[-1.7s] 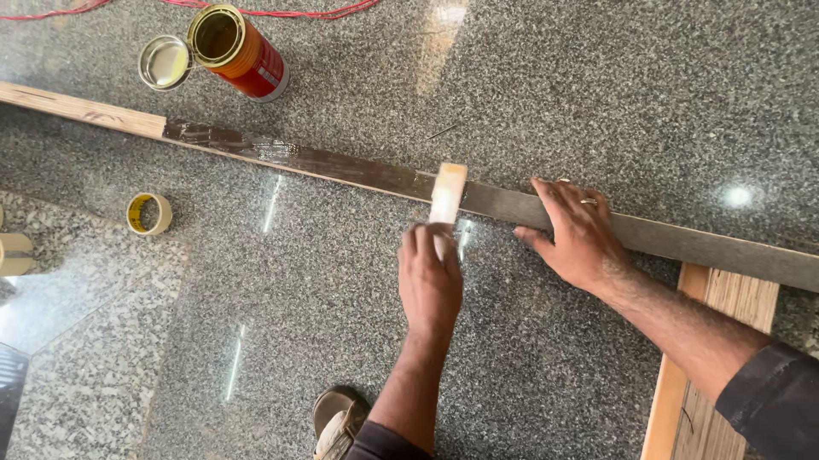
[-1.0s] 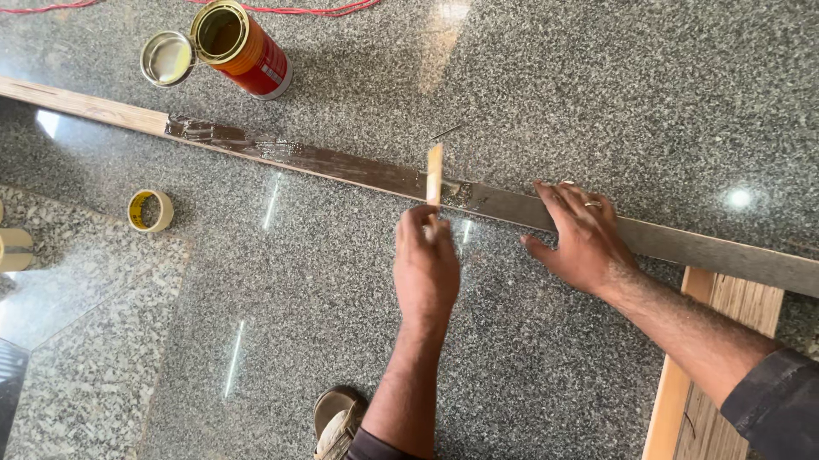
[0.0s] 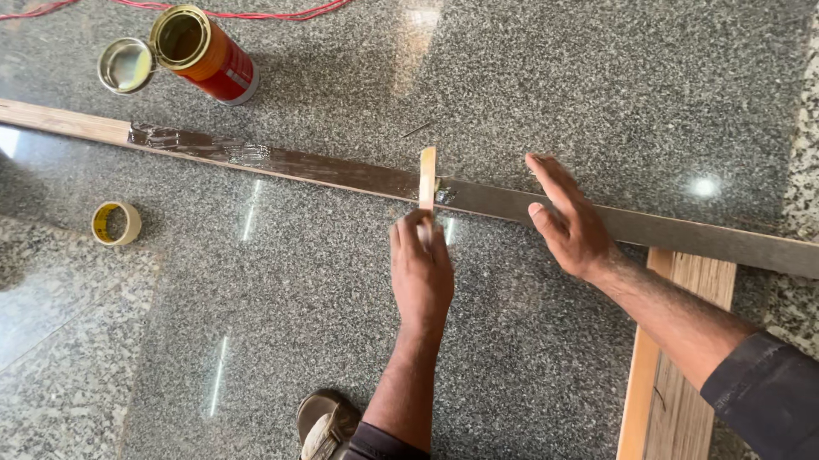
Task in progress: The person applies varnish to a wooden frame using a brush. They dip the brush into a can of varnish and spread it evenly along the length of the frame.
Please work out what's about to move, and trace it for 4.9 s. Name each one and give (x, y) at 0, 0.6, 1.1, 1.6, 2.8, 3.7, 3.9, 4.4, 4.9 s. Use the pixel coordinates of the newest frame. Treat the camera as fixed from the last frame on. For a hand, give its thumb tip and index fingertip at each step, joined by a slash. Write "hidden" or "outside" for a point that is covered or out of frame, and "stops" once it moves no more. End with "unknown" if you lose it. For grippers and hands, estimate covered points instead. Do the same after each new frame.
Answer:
flat laminate piece used as spreader: (426, 198) (438, 210) (490, 233) (499, 227) (516, 237) (548, 299) (460, 229) (529, 240) (569, 241)
left hand: (440, 230)/(432, 220) (437, 238)/(435, 230) (483, 256)/(477, 248) (503, 256)/(494, 245) (519, 264)/(502, 250) (522, 291)/(529, 281) (464, 262)/(459, 244) (538, 273)/(533, 260) (567, 287)/(559, 249)
right hand: (540, 205)/(537, 159) (559, 239)/(571, 190) (558, 242)/(573, 195) (583, 246)/(595, 202) (584, 247)/(598, 205) (639, 221)/(632, 173) (635, 221)/(626, 178) (639, 221)/(629, 180) (671, 206)/(647, 166)

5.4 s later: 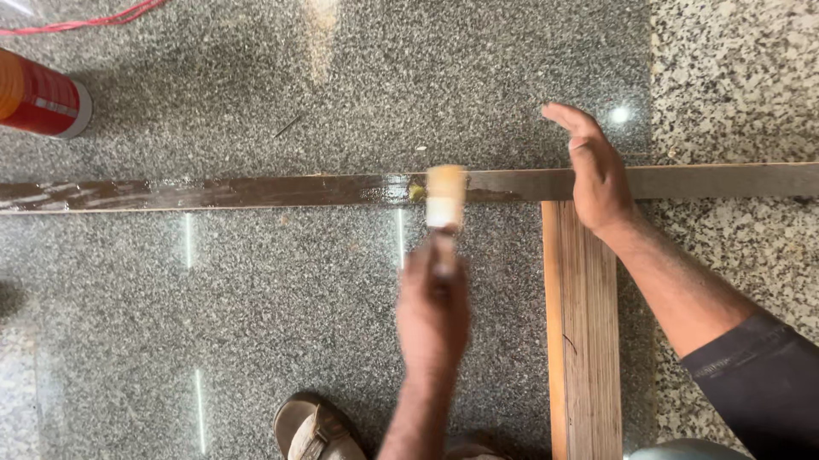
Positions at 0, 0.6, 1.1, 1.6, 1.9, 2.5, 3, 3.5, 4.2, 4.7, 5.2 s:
flat laminate piece used as spreader: (444, 220) (455, 202) (459, 206) (508, 222) (478, 209) (522, 217) (544, 204) (497, 210) (417, 200) (40, 318) (211, 433)
left hand: (457, 254)/(447, 225) (473, 240)/(460, 216) (478, 235)/(457, 211) (501, 259)/(486, 229) (496, 242)/(475, 217) (517, 253)/(502, 225) (545, 246)/(531, 216) (518, 242)/(503, 217) (390, 254)/(377, 202) (1, 378)/(24, 352) (184, 452)/(194, 448)
right hand: (579, 134)/(555, 107) (568, 157)/(551, 127) (567, 164)/(550, 133) (566, 170)/(552, 139) (568, 191)/(574, 150) (572, 185)/(569, 156) (583, 175)/(571, 149) (586, 175)/(568, 165) (573, 168)/(566, 139) (150, 146)/(68, 32) (23, 118)/outside

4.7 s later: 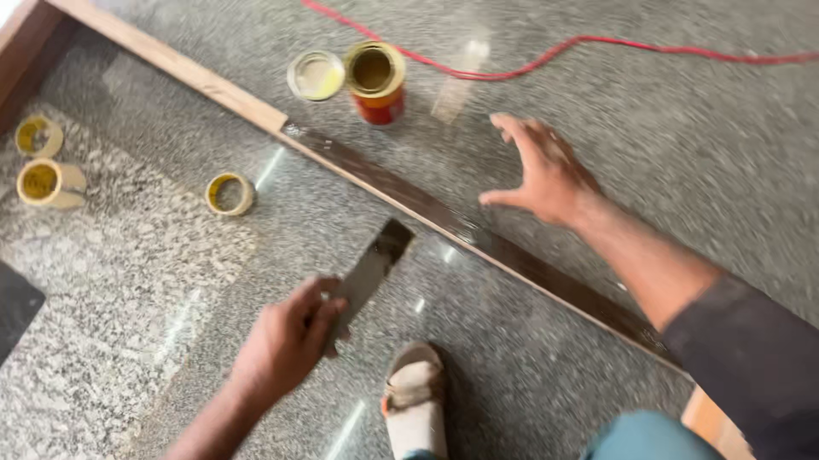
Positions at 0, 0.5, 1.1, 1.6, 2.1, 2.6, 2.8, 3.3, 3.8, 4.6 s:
flat laminate piece used as spreader: (367, 277) (336, 399) outside outside outside outside outside outside outside outside
red-orange varnish can with attached lid: (376, 82) (388, 89) (467, 131) outside outside outside outside outside stops
left hand: (335, 308)/(338, 291) (312, 402)/(311, 401) outside outside outside outside outside outside outside outside
right hand: (488, 201)/(504, 116) (380, 113)/(349, 30) (469, 156)/(453, 43) outside outside outside outside outside outside outside

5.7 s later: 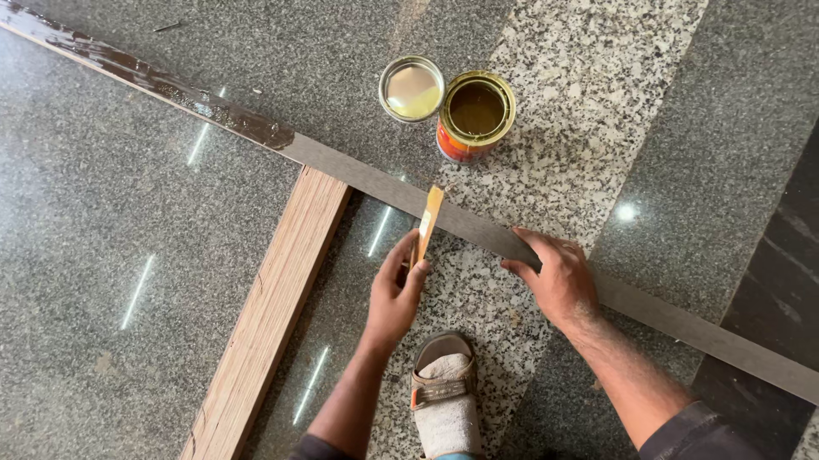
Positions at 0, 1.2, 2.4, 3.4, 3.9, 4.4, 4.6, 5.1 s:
flat laminate piece used as spreader: (425, 230) (434, 234) (422, 228) (305, 183) (332, 202) (320, 176) (323, 180) (340, 197)
long dark laminate strip: (454, 220) (454, 220) (454, 220) (437, 220) (442, 230) (443, 220) stops
left hand: (423, 265)/(413, 235) (430, 269)/(425, 242) (405, 258)/(404, 233) (305, 213)/(301, 193) (342, 236)/(325, 214) (327, 211)/(313, 188) (328, 214)/(317, 193) (340, 231)/(335, 208)
right hand: (504, 267)/(518, 233) (537, 257)/(534, 222) (509, 270)/(521, 227) (516, 284)/(527, 248) (531, 294)/(536, 256) (533, 284)/(539, 245) (536, 285)/(542, 247) (532, 271)/(536, 237)

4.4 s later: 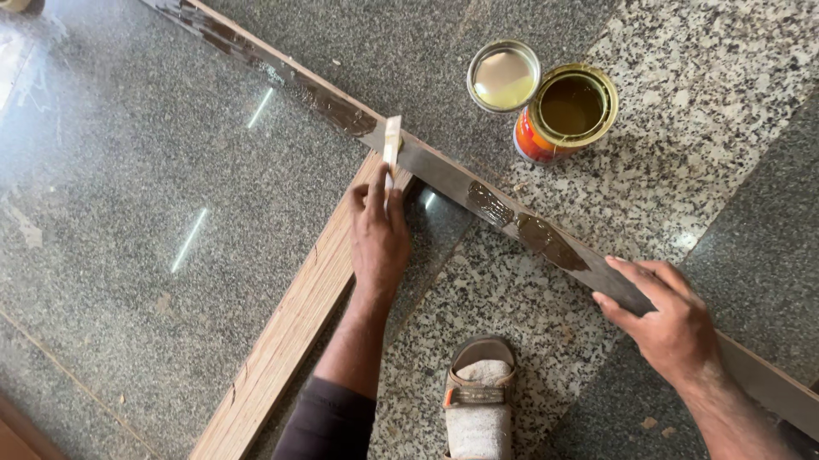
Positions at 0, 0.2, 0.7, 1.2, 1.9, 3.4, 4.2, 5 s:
flat laminate piece used as spreader: (390, 153) (392, 158) (406, 177) (370, 143) (397, 166) (364, 149) (389, 145) (397, 167)
left hand: (392, 190)/(381, 165) (393, 194)/(384, 170) (402, 212)/(399, 188) (357, 179)/(358, 156) (403, 202)/(394, 173) (355, 173)/(356, 160) (370, 174)/(373, 165) (385, 194)/(384, 181)
right hand: (599, 302)/(612, 262) (601, 303)/(614, 264) (599, 288)/(608, 252) (595, 292)/(606, 259) (593, 293)/(607, 256) stops

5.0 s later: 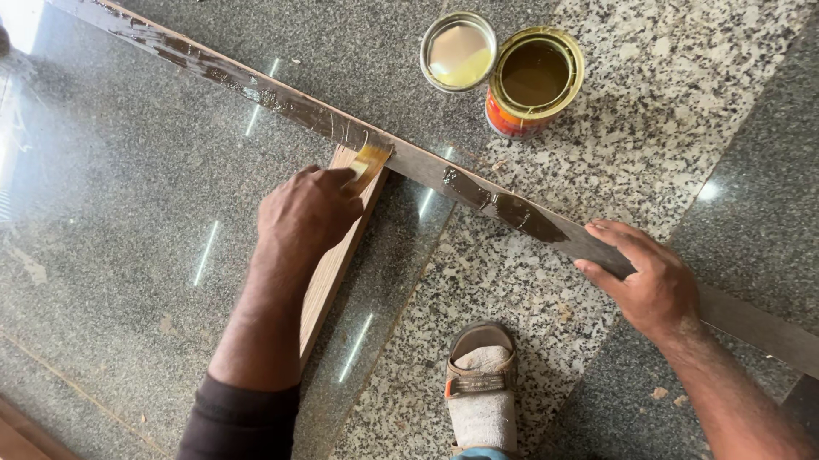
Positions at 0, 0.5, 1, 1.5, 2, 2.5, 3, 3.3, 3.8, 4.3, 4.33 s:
flat laminate piece used as spreader: (365, 167) (383, 170) (397, 174) (435, 201) (400, 176) (391, 162) (390, 155) (384, 148) (422, 198) (445, 193) (457, 193)
left hand: (356, 196)/(355, 183) (373, 197)/(375, 180) (386, 222)/(381, 194) (415, 231)/(416, 200) (401, 218)/(393, 194) (399, 201)/(388, 178) (397, 193)/(384, 171) (394, 181)/(385, 158) (411, 231)/(403, 203) (434, 228)/(433, 202) (443, 232)/(444, 205)

